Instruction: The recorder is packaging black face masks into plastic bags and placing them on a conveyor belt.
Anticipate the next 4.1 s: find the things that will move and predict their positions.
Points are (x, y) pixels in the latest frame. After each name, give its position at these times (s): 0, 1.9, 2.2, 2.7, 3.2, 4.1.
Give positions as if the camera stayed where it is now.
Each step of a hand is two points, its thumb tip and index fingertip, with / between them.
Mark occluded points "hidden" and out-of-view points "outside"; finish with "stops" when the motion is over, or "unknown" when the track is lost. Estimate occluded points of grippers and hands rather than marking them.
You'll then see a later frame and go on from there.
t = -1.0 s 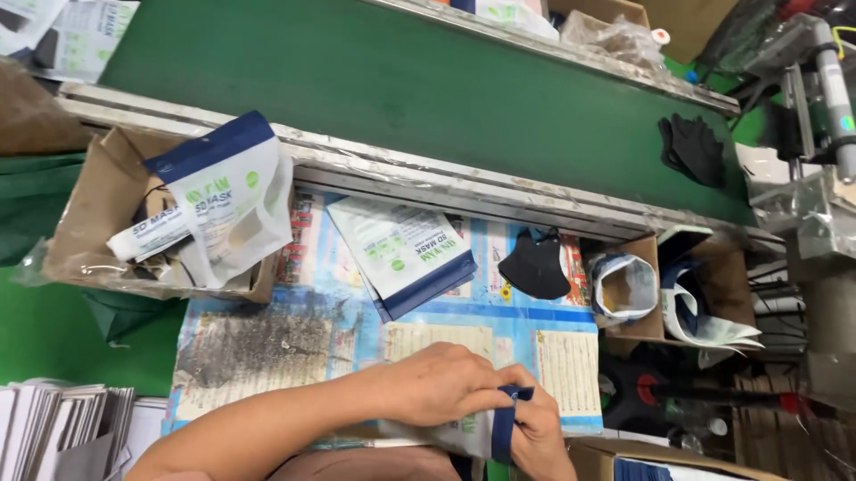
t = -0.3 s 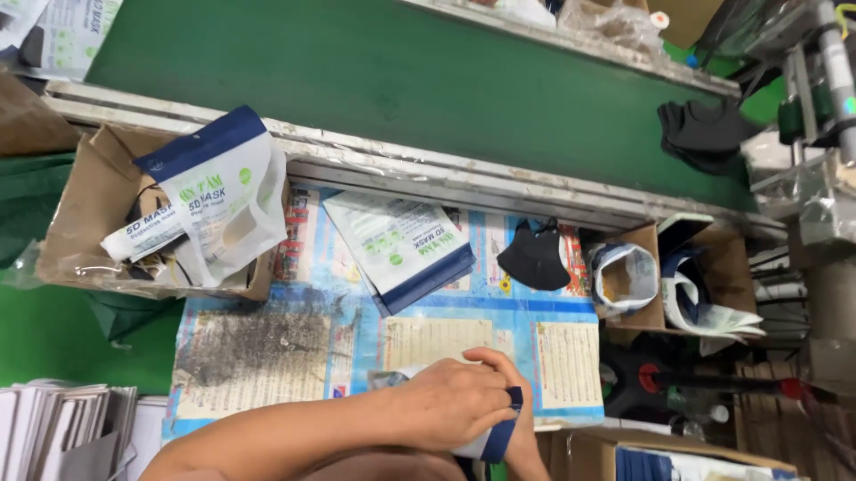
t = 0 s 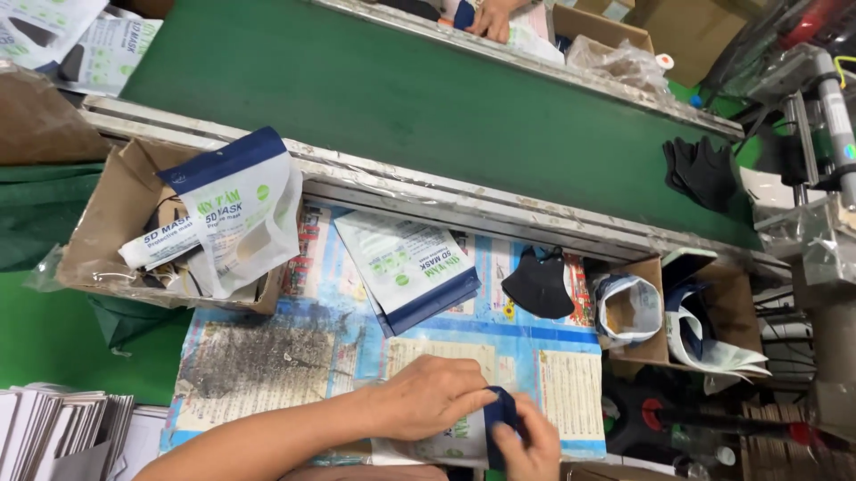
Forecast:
white and navy plastic mask bag: (461, 433) (116, 44) hidden hidden hidden hidden
stack of black face masks: (700, 172) (700, 172) (700, 172) (619, 142) (578, 138) (596, 401)
left hand: (488, 405)/(481, 402) (311, 190)/(301, 176) (476, 344)/(477, 340) (493, 355)/(492, 353) (493, 357)/(492, 352) (404, 320)/(438, 351)

